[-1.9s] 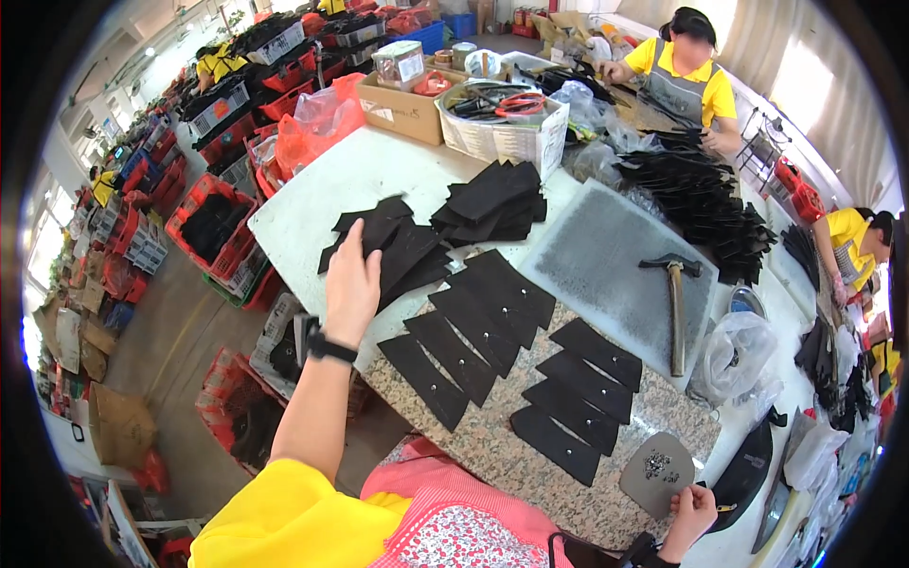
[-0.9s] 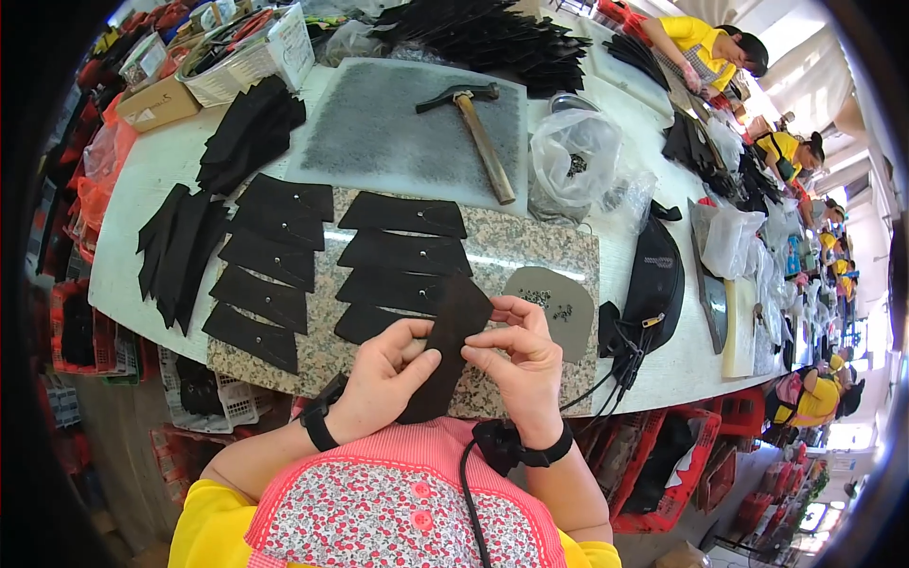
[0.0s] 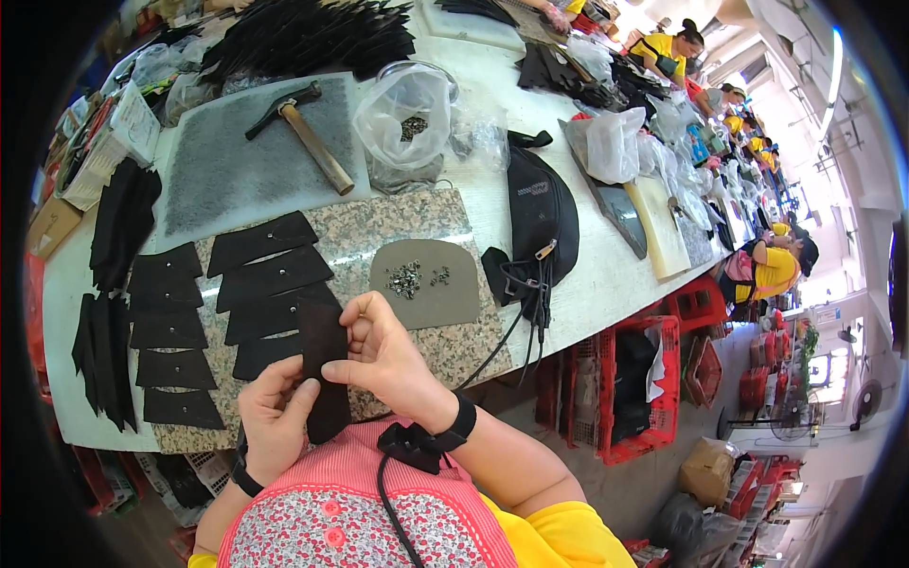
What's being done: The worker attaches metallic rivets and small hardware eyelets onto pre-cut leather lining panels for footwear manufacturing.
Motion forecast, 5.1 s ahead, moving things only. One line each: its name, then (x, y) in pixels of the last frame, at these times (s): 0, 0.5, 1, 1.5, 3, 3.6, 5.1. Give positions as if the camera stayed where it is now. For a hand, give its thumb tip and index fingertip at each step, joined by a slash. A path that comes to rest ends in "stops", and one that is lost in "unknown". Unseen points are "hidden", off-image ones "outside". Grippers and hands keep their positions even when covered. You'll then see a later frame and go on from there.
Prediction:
black leather lining panel: (324, 366) (335, 382) (330, 369) (328, 365) (297, 396) (284, 397) (297, 394)
left hand: (314, 388)/(310, 360) (319, 400)/(321, 374) (335, 390)/(331, 361) (337, 386)/(333, 358) (308, 425)/(317, 402) (304, 434)/(313, 406) (319, 422)/(335, 394)
right hand: (326, 373)/(344, 321) (339, 390)/(342, 327) (356, 376)/(353, 363) (357, 377)/(355, 366) (427, 289)/(433, 286) (338, 383)/(332, 378) (332, 383)/(332, 374)

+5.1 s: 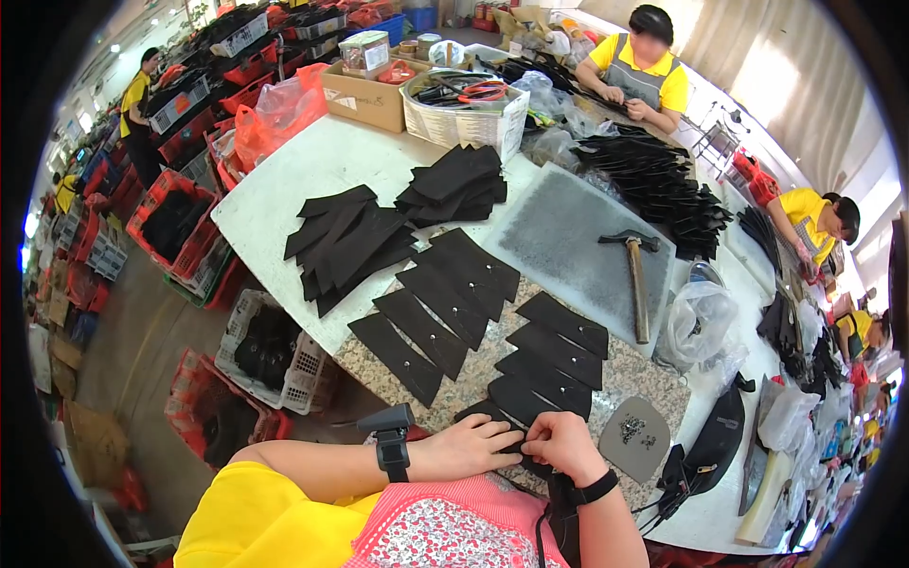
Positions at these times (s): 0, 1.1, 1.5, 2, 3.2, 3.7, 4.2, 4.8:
left hand: (489, 463)/(520, 457) (474, 457)/(502, 448) (476, 463)/(502, 447) (486, 451)/(508, 441) (477, 394)/(493, 388) (292, 165)/(306, 132) (430, 141)/(422, 125) (477, 151)/(453, 121)
right hand: (526, 449)/(533, 444) (513, 435)/(517, 431) (628, 396)/(649, 371) (680, 347)/(679, 321) (667, 438)/(679, 415) (664, 478)/(677, 455) (683, 486)/(689, 468) (702, 473)/(707, 459)

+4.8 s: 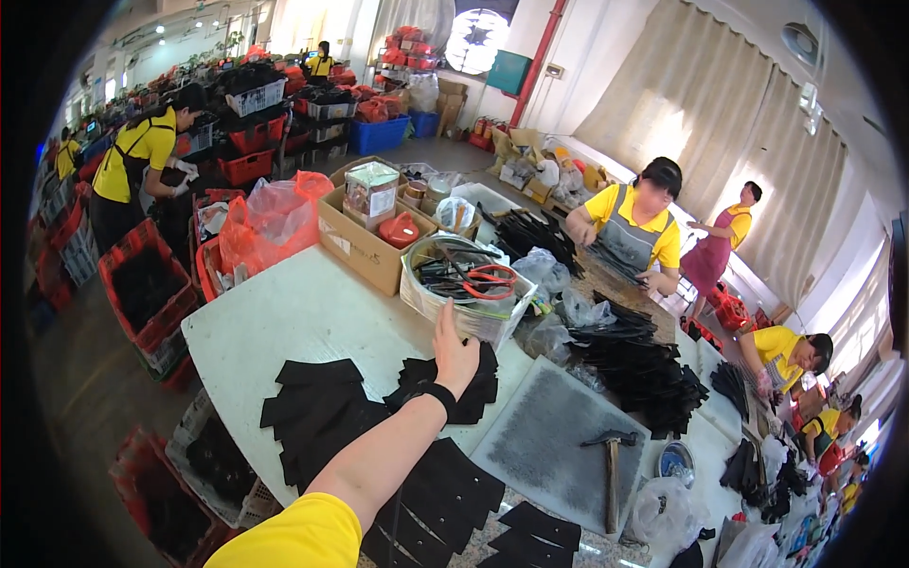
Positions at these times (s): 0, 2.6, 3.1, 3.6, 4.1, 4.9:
wooden-handled hammer: (612, 473) (612, 473) (612, 473) (612, 473) (611, 470) (772, 519)
left hand: (471, 340)/(450, 302) outside/(443, 2) (422, 284)/(417, 285) (427, 286)/(421, 286) (409, 281)/(404, 279) (392, 243)/(382, 237)

